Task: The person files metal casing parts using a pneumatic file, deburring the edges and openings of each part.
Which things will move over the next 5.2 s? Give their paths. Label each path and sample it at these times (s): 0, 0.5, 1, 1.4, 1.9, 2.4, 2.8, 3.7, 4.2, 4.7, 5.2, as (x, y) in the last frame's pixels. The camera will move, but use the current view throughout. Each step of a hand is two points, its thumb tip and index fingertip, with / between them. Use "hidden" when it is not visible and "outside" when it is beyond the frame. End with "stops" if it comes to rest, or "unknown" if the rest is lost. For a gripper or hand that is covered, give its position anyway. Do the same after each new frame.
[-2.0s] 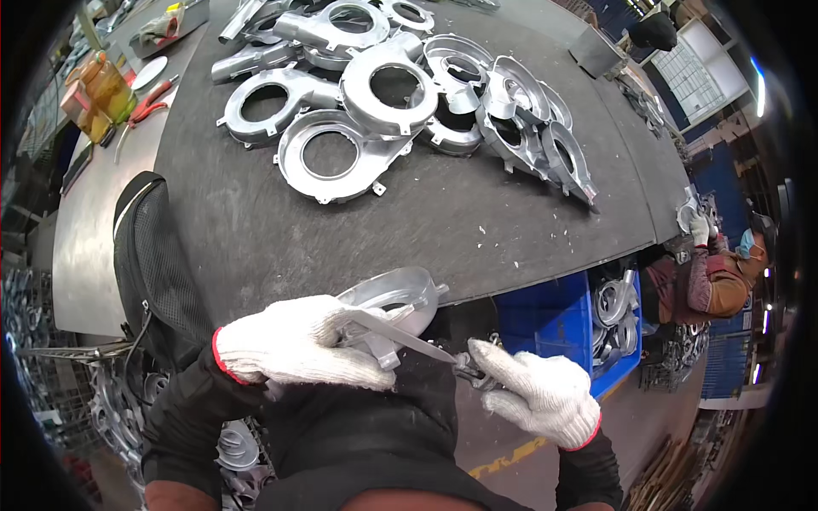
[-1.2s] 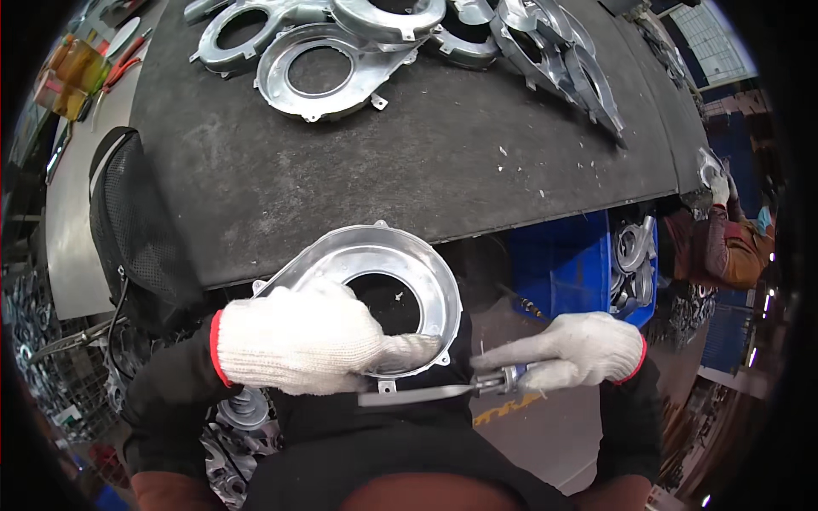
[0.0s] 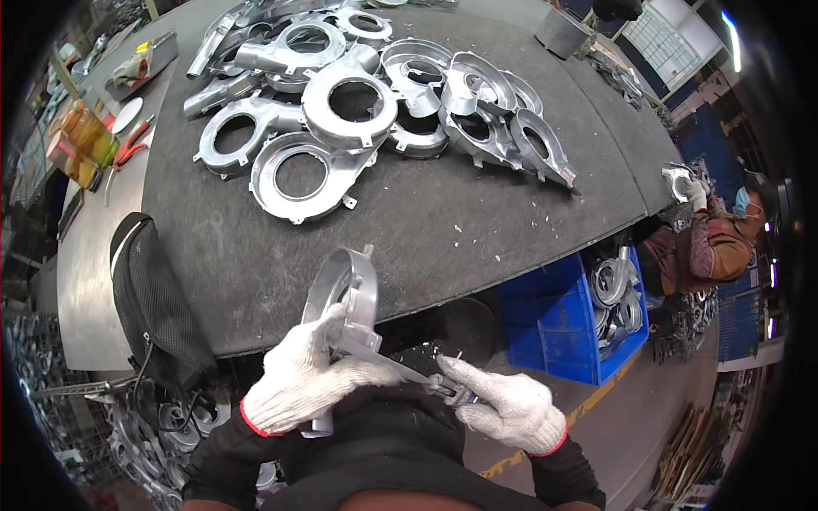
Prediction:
pneumatic file with blue handle: (447, 390) (411, 375) (433, 378) (417, 397) (423, 389) (426, 378) (419, 381) (417, 421) (417, 400) (405, 444) (440, 375)
silver metal casing: (341, 322) (340, 314) (338, 340) (332, 344) (313, 332) (334, 341) (330, 346) (339, 359) (337, 352) (344, 365) (103, 336)
left hand: (390, 378)/(364, 331) (385, 383)/(365, 302) (339, 407)/(366, 335) (325, 406)/(353, 341) (296, 302)/(333, 324) (323, 415)/(354, 331) (332, 379)/(352, 333) (327, 432)/(347, 352) (339, 394)/(355, 346) (334, 440)/(357, 377) (128, 331)/(89, 281)
right hand: (453, 415)/(443, 358) (421, 398)/(412, 344) (441, 413)/(440, 348) (430, 430)/(414, 373) (437, 426)/(423, 366) (436, 423)/(425, 356) (430, 420)/(417, 359) (438, 431)/(406, 400) (436, 446)/(424, 391) (428, 449)/(395, 425) (458, 418)/(432, 350)

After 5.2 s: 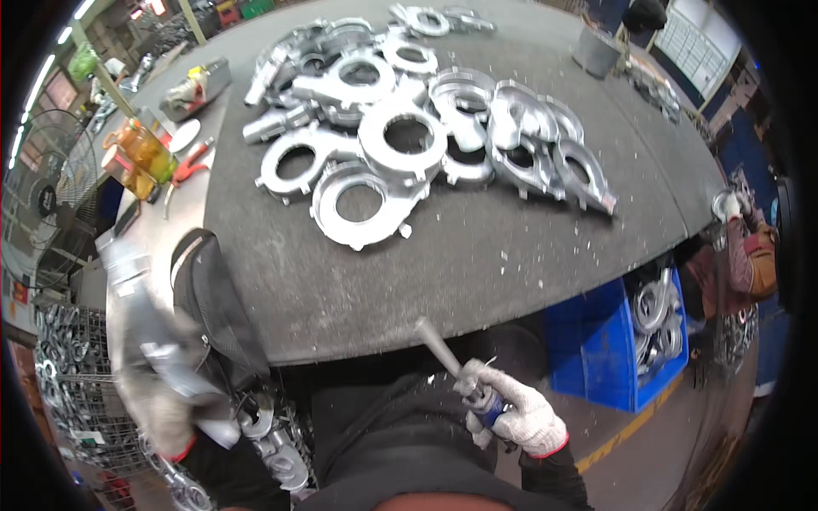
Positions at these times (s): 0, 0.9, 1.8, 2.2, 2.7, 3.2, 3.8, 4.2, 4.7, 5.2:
pneumatic file with blue handle: (474, 391) (475, 264) (462, 371) (460, 363) (451, 382) (462, 375) (447, 368) (453, 369) (436, 356) (430, 361)
silver metal casing: (362, 204) (342, 285) (329, 302) (325, 302) (334, 305) stops
left hand: (186, 336)/(148, 291) (363, 338)/(359, 323) (351, 367)/(313, 318) (348, 369)/(305, 337) (362, 367)/(316, 348) (350, 365)/(318, 303) (343, 359)/(305, 290) (345, 356)/(304, 290) (344, 361)/(310, 298) (346, 361)/(301, 293)
right hand: (488, 431)/(468, 368) (468, 302)/(492, 256) (487, 397)/(466, 350) (479, 387)/(457, 345) (466, 411)/(465, 358) (485, 407)/(472, 358) (479, 393)/(452, 348) (486, 393)/(460, 350) (463, 383)/(439, 335) (456, 389)/(436, 341)

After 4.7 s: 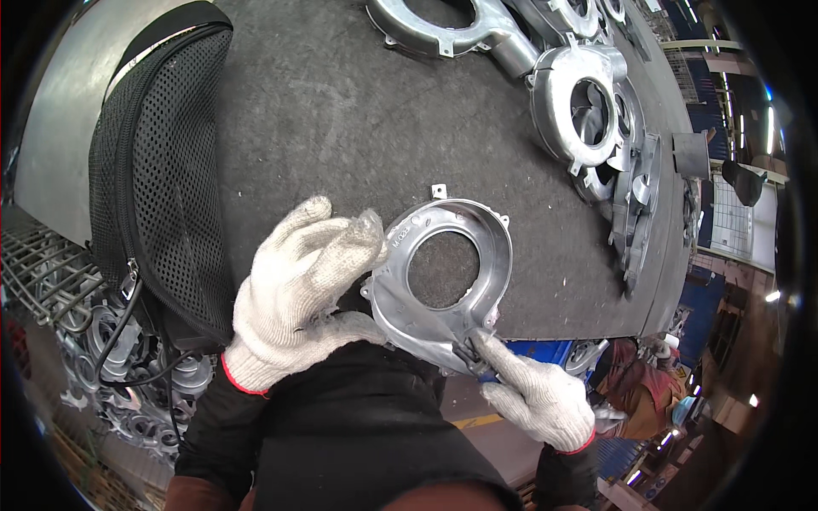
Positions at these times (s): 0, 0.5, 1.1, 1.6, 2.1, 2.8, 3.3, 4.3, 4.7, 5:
pneumatic file with blue handle: (469, 356) (463, 361) (466, 359) (470, 333) (473, 337) (499, 318) (498, 319) (503, 310) (510, 314) (573, 361)
silver metal casing: (440, 278) (444, 281) (446, 280) (436, 283) (440, 277) (449, 276) (451, 275) (449, 266) (452, 265) (566, 270)
left hand: (386, 345)/(384, 236) (384, 342)/(384, 230) (381, 340)/(382, 226) (418, 364)/(430, 357) (437, 364)/(447, 352) (463, 358)/(475, 347) (470, 356)/(479, 345) (467, 347)/(488, 332) (463, 341)/(490, 328) (544, 317)/(603, 293)
right hand: (488, 401)/(483, 336) (481, 406)/(480, 342) (474, 403)/(480, 337) (481, 379)/(491, 312) (485, 382)/(491, 318) (508, 363)/(517, 307) (506, 363)/(514, 301) (517, 352)/(521, 303) (525, 357)/(525, 307) (559, 403)/(586, 346)

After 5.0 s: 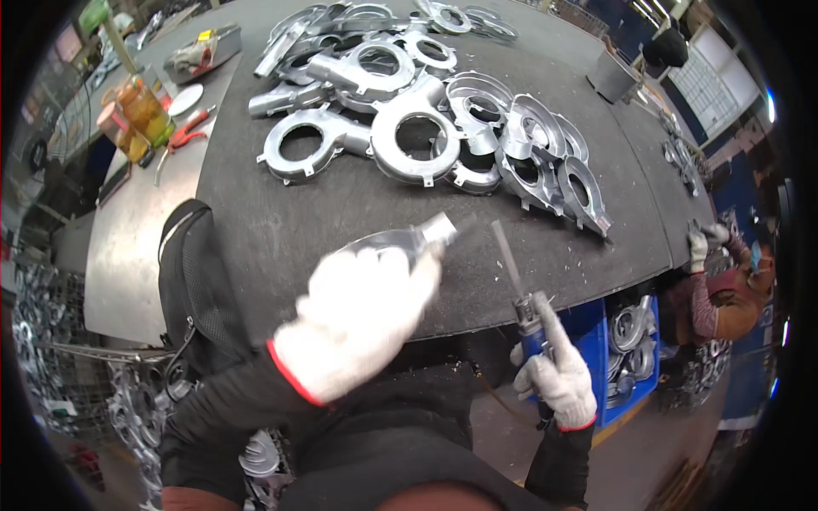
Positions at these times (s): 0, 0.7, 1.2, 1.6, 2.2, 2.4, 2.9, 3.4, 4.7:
pneumatic file with blue handle: (528, 319) (481, 277) (435, 312) (415, 350) (430, 332) (413, 355) (400, 397) (485, 359) (504, 333)
silver metal casing: (390, 245) (407, 242) (398, 253) (423, 230) (330, 283) (315, 297) (305, 289) (335, 237) (402, 285)
left hand: (406, 283)/(441, 244) (453, 195)/(448, 192) (455, 199)/(442, 190) (398, 270)/(381, 193) (316, 314)/(297, 288) (286, 303)/(288, 296) (265, 308)/(274, 289) (331, 279)/(332, 251) (399, 306)/(395, 313)
right hand: (533, 362)/(540, 302) (498, 317)/(469, 278) (449, 335)/(444, 299) (426, 379)/(421, 334) (439, 367)/(436, 318) (435, 371)/(419, 339) (437, 392)/(390, 372) (480, 408)/(489, 342) (514, 380)/(514, 315)

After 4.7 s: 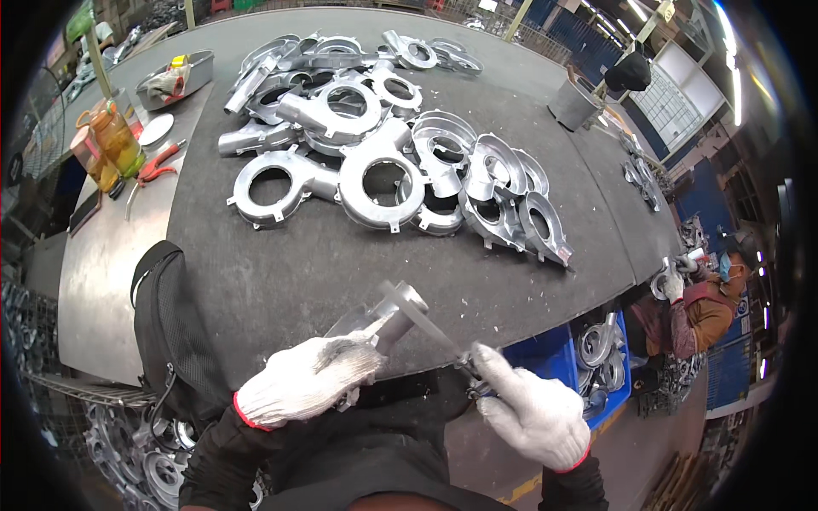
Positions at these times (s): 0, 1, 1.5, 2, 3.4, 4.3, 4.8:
pneumatic file with blue handle: (473, 370) (461, 417) (461, 419) (463, 364) (439, 378) (432, 400) (439, 400)
silver metal casing: (373, 332) (374, 346) (375, 344) (367, 342) (371, 340) (370, 349) (368, 347)
left hand: (373, 353)/(368, 357) (368, 388)/(365, 370) (373, 394)/(371, 375) (383, 424)/(353, 336) (392, 417)/(348, 339) (362, 412)/(354, 383) (365, 412)/(367, 382)
right hand: (486, 412)/(482, 354) (484, 429)/(451, 389) (485, 428)/(449, 391) (476, 407)/(462, 359) (448, 420)/(437, 365) (444, 431)/(426, 380) (454, 437)/(440, 387)

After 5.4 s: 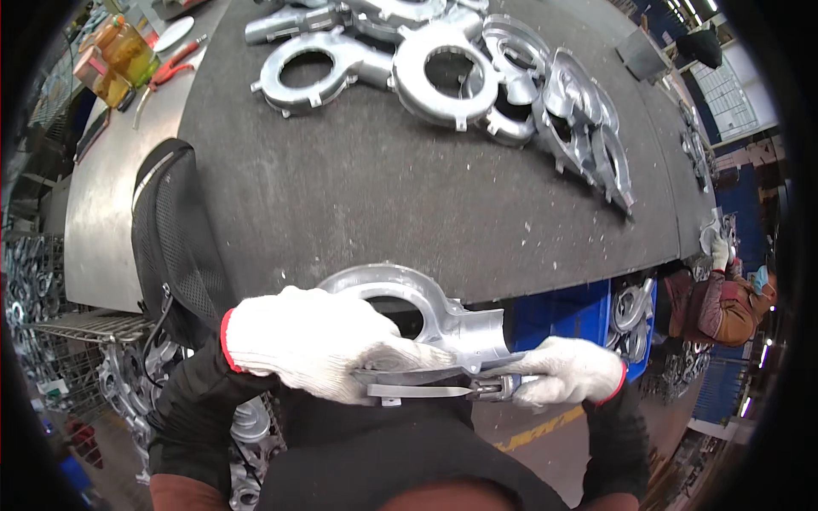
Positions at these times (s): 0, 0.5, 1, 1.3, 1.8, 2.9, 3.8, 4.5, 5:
pneumatic file with blue handle: (491, 388) (492, 403) (522, 395) (484, 392) (457, 379) (476, 377) (501, 361) (499, 331) (502, 376)
silver metal casing: (399, 319) (393, 339) (412, 306) (416, 288) (398, 258) (393, 243) (405, 235) (446, 277) (448, 282)
left hand: (375, 411)/(430, 355) (360, 410)/(430, 380) (389, 426)/(441, 324) (412, 398)/(429, 306) (413, 369)/(395, 310) (441, 357)/(407, 275) (391, 278)/(391, 263) (410, 339)/(418, 294) (428, 356)/(417, 322)
right hand: (518, 402)/(486, 373) (517, 402)/(504, 386) (533, 412)/(502, 374) (490, 421)/(479, 356) (459, 411)/(463, 342) (465, 399)/(483, 330) (486, 400)/(518, 320) (492, 373)/(519, 289) (504, 422)/(515, 356)

